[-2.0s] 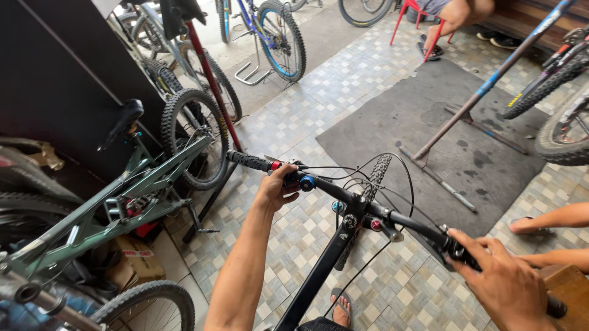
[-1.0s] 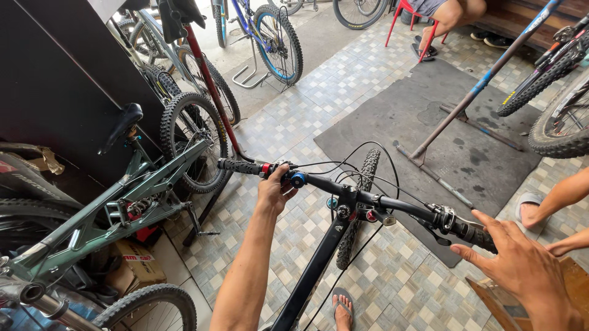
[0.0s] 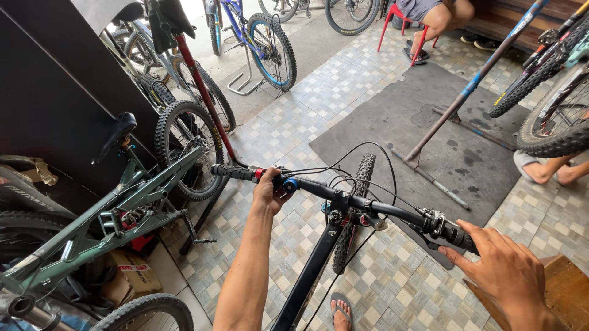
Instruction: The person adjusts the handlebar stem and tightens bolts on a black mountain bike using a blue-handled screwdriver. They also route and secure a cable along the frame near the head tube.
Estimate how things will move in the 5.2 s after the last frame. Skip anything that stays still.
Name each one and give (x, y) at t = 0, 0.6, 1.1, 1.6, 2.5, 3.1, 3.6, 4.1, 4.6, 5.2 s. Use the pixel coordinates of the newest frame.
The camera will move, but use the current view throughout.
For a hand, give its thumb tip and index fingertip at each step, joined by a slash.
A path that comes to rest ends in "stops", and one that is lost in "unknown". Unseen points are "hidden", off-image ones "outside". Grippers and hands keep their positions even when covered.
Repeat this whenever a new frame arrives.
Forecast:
left hand: (278, 170)/(279, 174) (280, 169)/(281, 173) (279, 171)/(282, 175) (278, 174)/(281, 178) (252, 220)/(255, 217) (404, 272)/(413, 271) outside outside outside unknown
right hand: (444, 254)/(462, 224) (444, 255)/(463, 229) (445, 254)/(467, 230) (449, 255)/(471, 232) (463, 249)/(496, 214) (535, 313)/(583, 285) outside outside unknown

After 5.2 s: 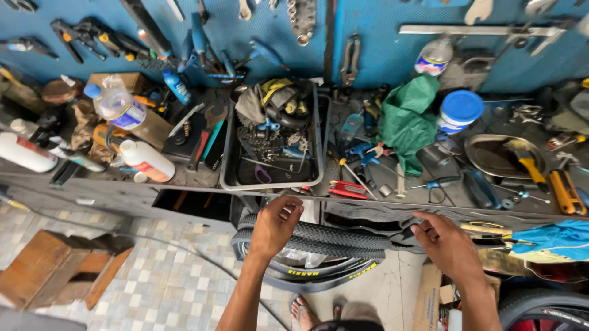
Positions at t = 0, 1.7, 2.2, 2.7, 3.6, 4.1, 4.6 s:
blue T-handle screwdriver: (367, 159) (367, 159) (312, 175) (237, 196) outside outside hidden
left hand: (301, 208)/(299, 203) (352, 171)/(351, 172) (329, 176)/(321, 171) outside outside outside outside
right hand: (413, 232)/(416, 213) (398, 138)/(395, 131) unknown

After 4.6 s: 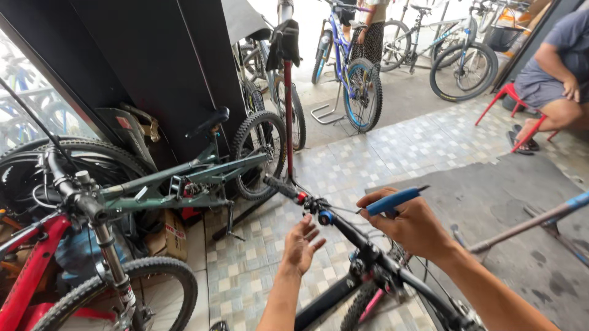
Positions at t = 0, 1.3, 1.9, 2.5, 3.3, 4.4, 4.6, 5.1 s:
black mountain bike: (336, 294) (362, 236) (363, 233) (360, 224) (362, 224) (372, 236) (373, 243) (379, 261)
blue T-handle screwdriver: (392, 201) (319, 161) (315, 168) (314, 160) (325, 135) (327, 160) (338, 160) (335, 174)
left hand: (307, 219)/(311, 217) (320, 180)/(321, 182) (321, 179)/(323, 179) (317, 171)/(321, 172) (321, 169)/(323, 170) (329, 179)/(330, 181) (330, 184)/(332, 186) (330, 200)/(331, 203)
right hand: (366, 219)/(363, 208) (330, 167)/(327, 165) (326, 172)/(325, 172) (326, 165)/(325, 163) (328, 148)/(323, 148) (330, 166)/(335, 163) (330, 169)/(336, 164) (333, 185)/(333, 181)

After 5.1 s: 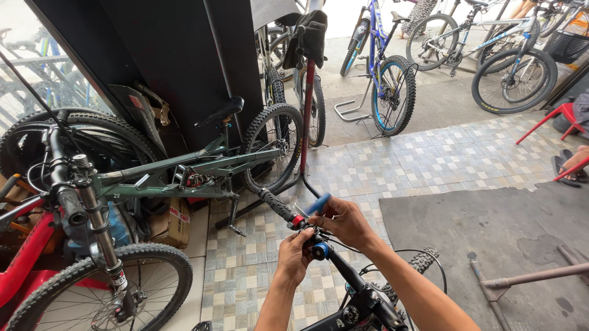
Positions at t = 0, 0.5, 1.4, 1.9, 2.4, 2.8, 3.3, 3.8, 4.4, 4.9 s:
black mountain bike: (352, 309) (353, 285) (346, 274) (345, 271) (345, 268) (346, 268) (345, 262) (343, 268) stops
blue T-handle screwdriver: (318, 205) (321, 183) (327, 166) (317, 163) (315, 165) (314, 157) (314, 151) (310, 159) (325, 159) (319, 151)
left hand: (309, 230)/(311, 232) (317, 206)/(320, 207) (314, 194)/(317, 197) (301, 189)/(313, 193) (316, 183)/(317, 193) (313, 183)/(317, 193) (306, 183)/(318, 181) (308, 186)/(321, 186) (312, 190)/(318, 189) (315, 192)/(320, 192)
right hand: (312, 219)/(314, 214) (318, 195)/(323, 194) (321, 181)/(313, 180) (321, 179)/(327, 137) (318, 168)/(305, 149) (323, 160)/(304, 152) (314, 165)/(306, 142) (320, 158)/(306, 148) (331, 157)/(317, 148) (319, 155)/(320, 144)

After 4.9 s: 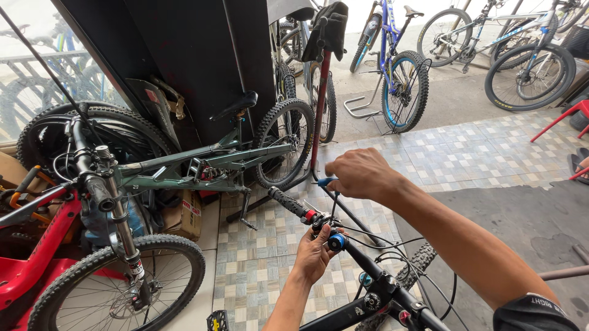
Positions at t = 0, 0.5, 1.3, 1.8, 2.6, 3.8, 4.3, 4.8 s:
black mountain bike: (363, 305) (359, 312) (368, 318) outside outside (354, 281) (362, 299) (349, 313)
blue T-handle screwdriver: (330, 184) (337, 192) (350, 196) (367, 204) (377, 255) (301, 299) (293, 304) (217, 310)
left hand: (325, 225)/(330, 226) (324, 230)/(329, 231) (334, 238)/(338, 238) (346, 244)/(349, 246) (297, 268)/(305, 257) (301, 306)/(305, 306) (290, 316)/(294, 313) (215, 315)/(210, 310)
right hand: (330, 188)/(331, 178) (341, 184)/(330, 183) (346, 203)/(361, 198) (358, 202)/(376, 213) (365, 263)/(388, 263) outside outside outside

